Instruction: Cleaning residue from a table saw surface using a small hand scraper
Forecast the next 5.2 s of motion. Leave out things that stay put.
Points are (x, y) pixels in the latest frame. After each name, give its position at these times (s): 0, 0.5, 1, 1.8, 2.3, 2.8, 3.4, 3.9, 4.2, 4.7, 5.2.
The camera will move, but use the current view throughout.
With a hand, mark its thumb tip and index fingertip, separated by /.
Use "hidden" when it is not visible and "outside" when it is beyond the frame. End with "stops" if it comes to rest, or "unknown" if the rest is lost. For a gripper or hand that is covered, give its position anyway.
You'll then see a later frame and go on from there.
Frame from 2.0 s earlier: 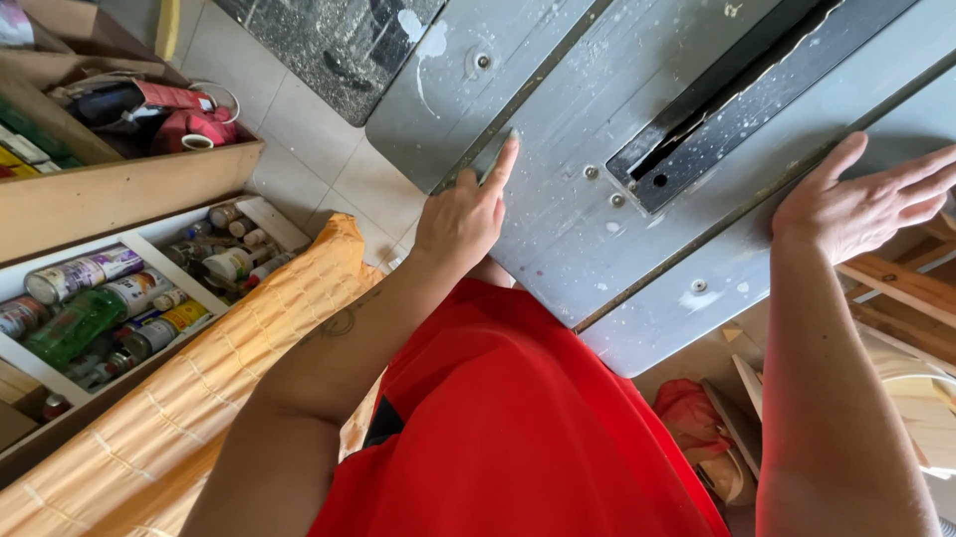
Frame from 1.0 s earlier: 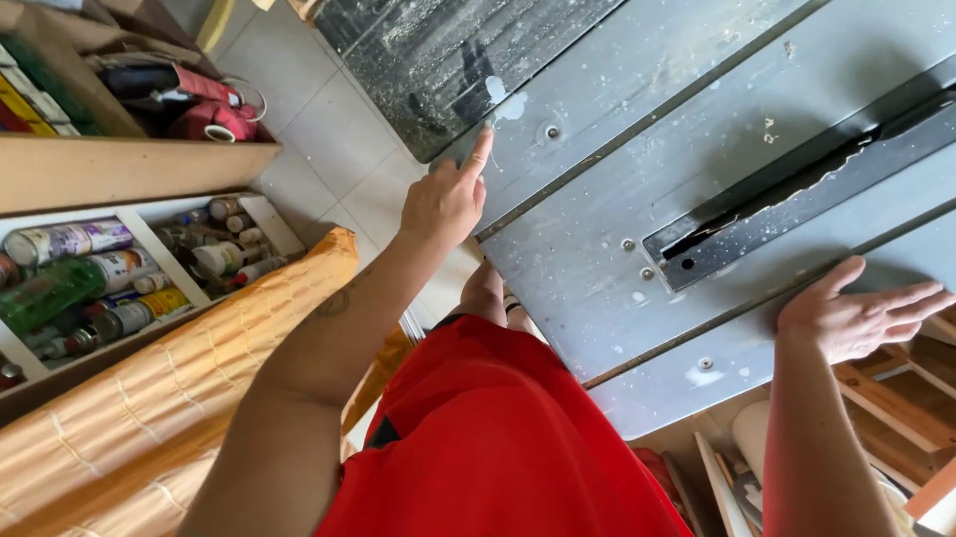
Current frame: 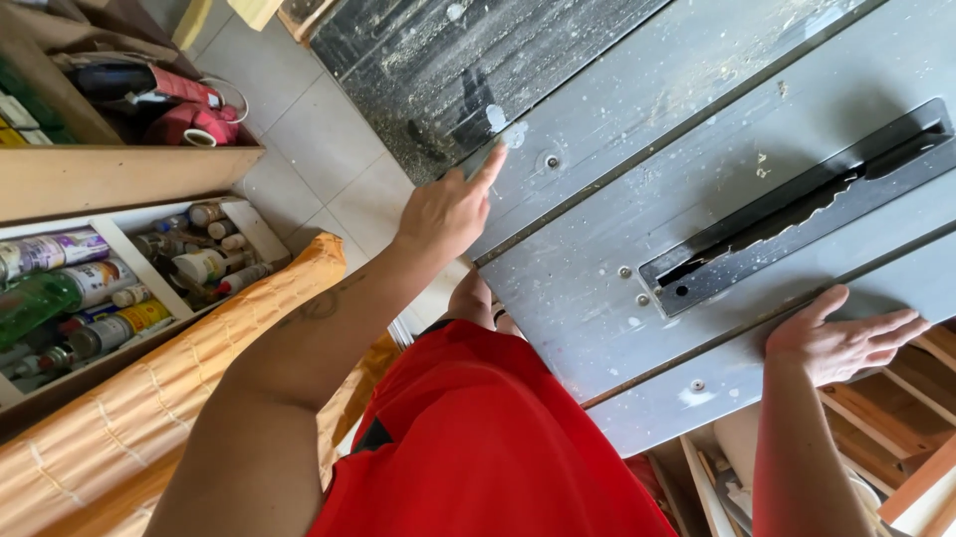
red utility knife: (478, 166) (494, 153) (480, 166) (497, 153) (468, 170) (460, 155) (464, 159) (470, 152) (469, 142) (468, 146) (467, 151)
left hand: (489, 198)/(503, 142) (501, 190)/(515, 132) (491, 199)/(506, 144) (504, 196)/(518, 140) (482, 201)/(495, 147) (468, 187)/(480, 131) (472, 184)/(485, 130) (480, 173)/(491, 119) (483, 165)/(491, 111) (478, 178)/(490, 124) (474, 182)/(491, 128)

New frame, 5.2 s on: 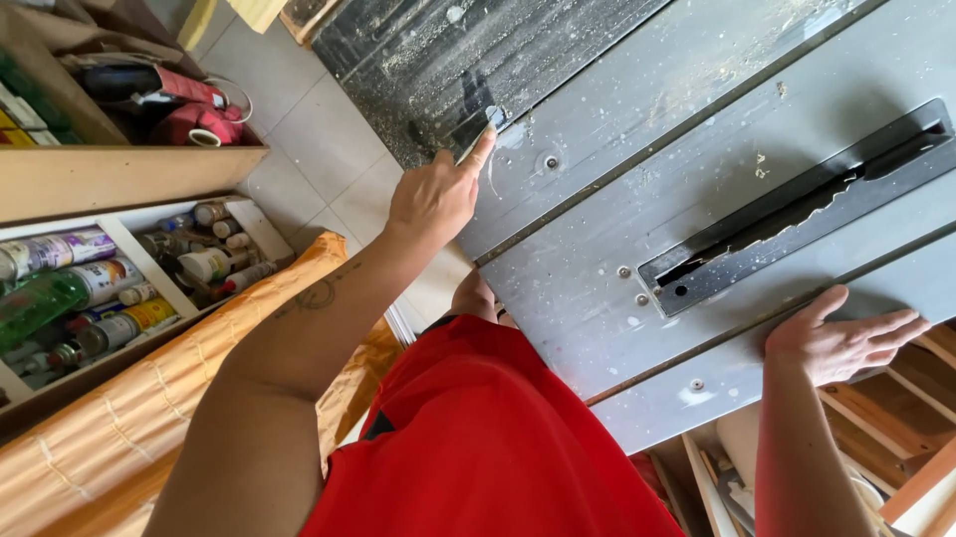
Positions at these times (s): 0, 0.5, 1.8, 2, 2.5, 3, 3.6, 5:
red utility knife: (468, 151) (481, 136) (423, 147) (416, 182) (435, 213) (475, 317) (519, 300) (726, 171)
left hand: (475, 181)/(492, 128) (488, 166)/(501, 114) (443, 170)/(447, 118) (426, 211)/(437, 160) (432, 242)/(453, 197) (484, 332)/(503, 293) (522, 320)/(546, 278) (702, 194)/(767, 157)
right hand: (850, 288)/(920, 316) (852, 285)/(922, 315) (714, 260)/(758, 225) (574, 142)/(632, 84) (515, 284)/(523, 245) (690, 392)/(772, 386) (550, 277)/(578, 213) outside

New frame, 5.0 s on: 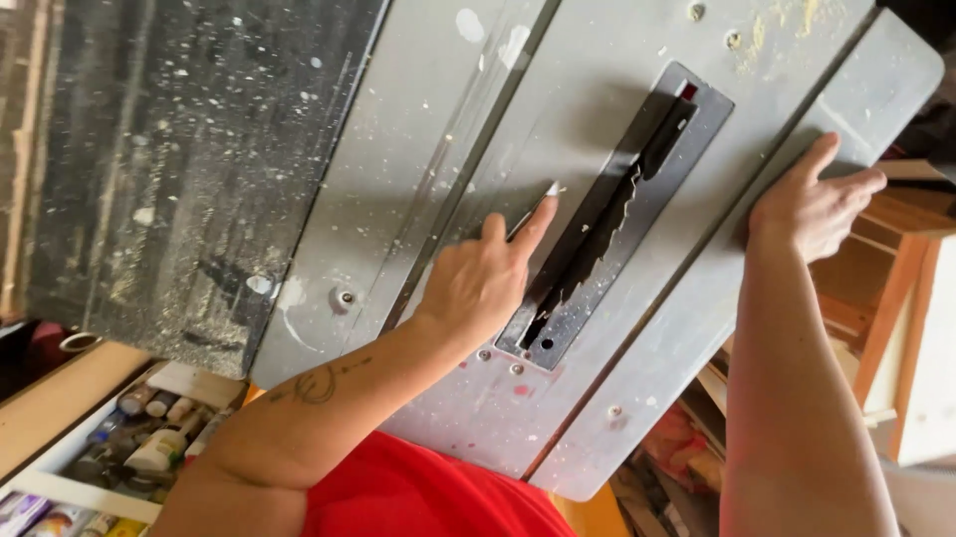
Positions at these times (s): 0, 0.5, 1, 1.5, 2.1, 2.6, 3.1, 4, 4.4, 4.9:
red utility knife: (520, 225) (425, 193) (429, 186) (431, 176) (427, 187) (425, 179) (429, 178) (427, 182) (442, 154) (476, 115)
left hand: (513, 254)/(548, 199) (449, 228)/(445, 154) (452, 222)/(445, 145) (452, 217)/(447, 145) (439, 226)/(444, 149) (441, 215)/(443, 140) (445, 216)/(443, 141) (447, 216)/(449, 144) (463, 200)/(461, 121) (492, 149)/(495, 68)
right hand: (841, 141)/(872, 178) (838, 144)/(857, 181) (836, 143)/(866, 179) (839, 144)/(860, 179) (834, 142)/(851, 179) (835, 140)/(852, 176) (834, 138)/(869, 176) (834, 135)/(850, 173) (833, 143)/(855, 179) (831, 141)/(840, 181)

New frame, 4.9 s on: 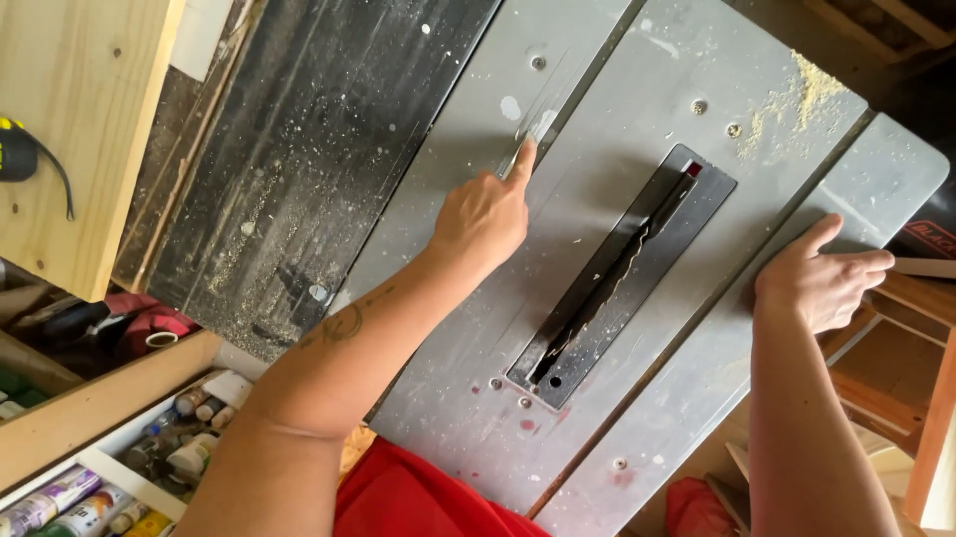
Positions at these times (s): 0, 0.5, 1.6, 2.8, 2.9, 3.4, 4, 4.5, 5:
red utility knife: (509, 167) (521, 151) (488, 144) (511, 153) (521, 135) (499, 173) (496, 166) (466, 270) (468, 266)
left hand: (520, 195)/(529, 132) (525, 184)/(539, 126) (493, 172)/(500, 112) (515, 187)/(526, 130) (523, 174)/(536, 117) (503, 201)/(520, 144) (500, 201)/(509, 139) (477, 298)/(486, 241) (482, 294)/(490, 236)
right hand: (846, 215)/(860, 255) (846, 214)/(873, 254) (842, 216)/(867, 256) (842, 216)/(878, 257) (843, 216)/(875, 256) (841, 216)/(881, 256) (844, 214)/(883, 253) (859, 207)/(875, 242) (857, 206)/(850, 244)

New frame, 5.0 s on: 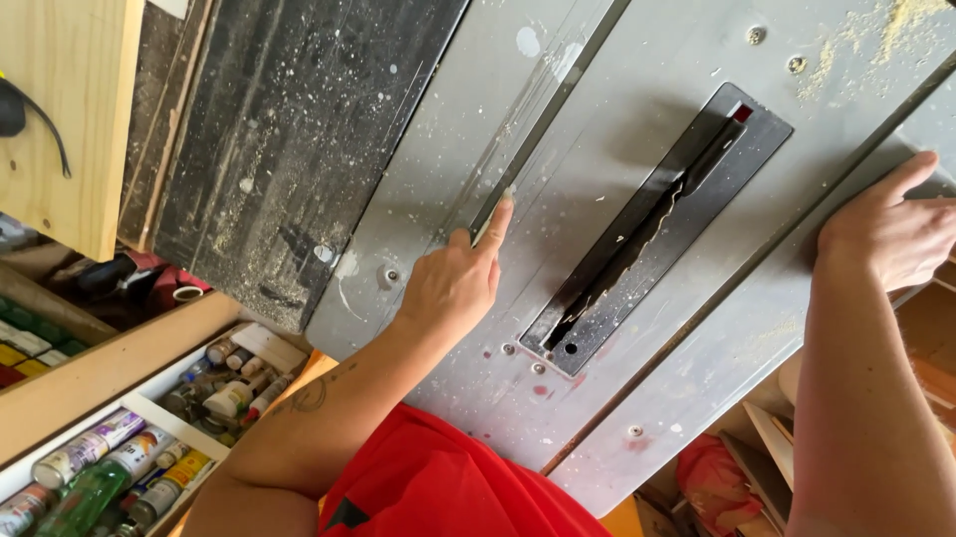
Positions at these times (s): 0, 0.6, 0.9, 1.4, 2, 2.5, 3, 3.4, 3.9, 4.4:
red utility knife: (484, 227) (491, 217) (425, 272) (330, 361) (447, 225) (485, 177) (478, 178) (495, 155) (445, 412) (501, 510)
left hand: (499, 257)/(508, 193) (504, 249)/(512, 187) (435, 298)/(437, 246) (342, 373)/(346, 327) (454, 256)/(471, 204) (490, 205)/(507, 148) (479, 212)/(496, 159) (494, 200)/(512, 144) (437, 429)/(479, 401) outside/(526, 533)
right hand: (938, 158)/(920, 202) (941, 157)/(955, 195) (941, 154)/outside (438, 245)/(443, 178) (770, 289)/(844, 320) (784, 304)/(821, 335) (779, 303)/(817, 336) (781, 302)/(823, 334) (521, 398)/(538, 371) (530, 485)/(526, 492)

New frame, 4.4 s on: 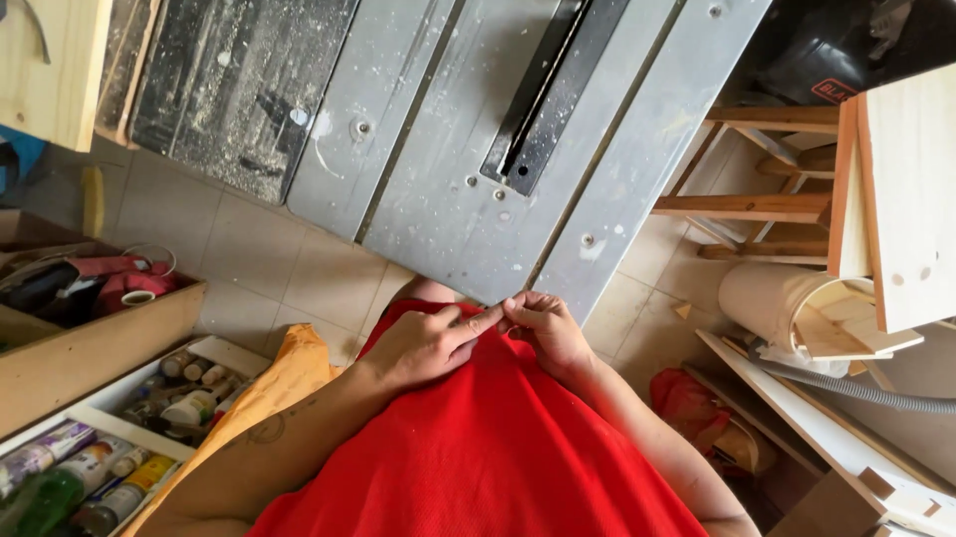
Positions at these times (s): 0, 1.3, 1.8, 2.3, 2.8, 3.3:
red utility knife: (481, 318) (533, 279) (562, 283) (609, 352) (497, 343) (298, 334)
left hand: (472, 340)/(504, 310) (530, 45)/(569, 10) (407, 232)/(441, 206) (526, 340)/(548, 322) (513, 380)/(500, 368) (315, 380)/(320, 362)
right hand: (504, 301)/(502, 314) (528, 282)/(516, 277) (564, 287)/(549, 279) (622, 361)/(595, 347) (509, 344)/(490, 346) (276, 343)/(275, 347)

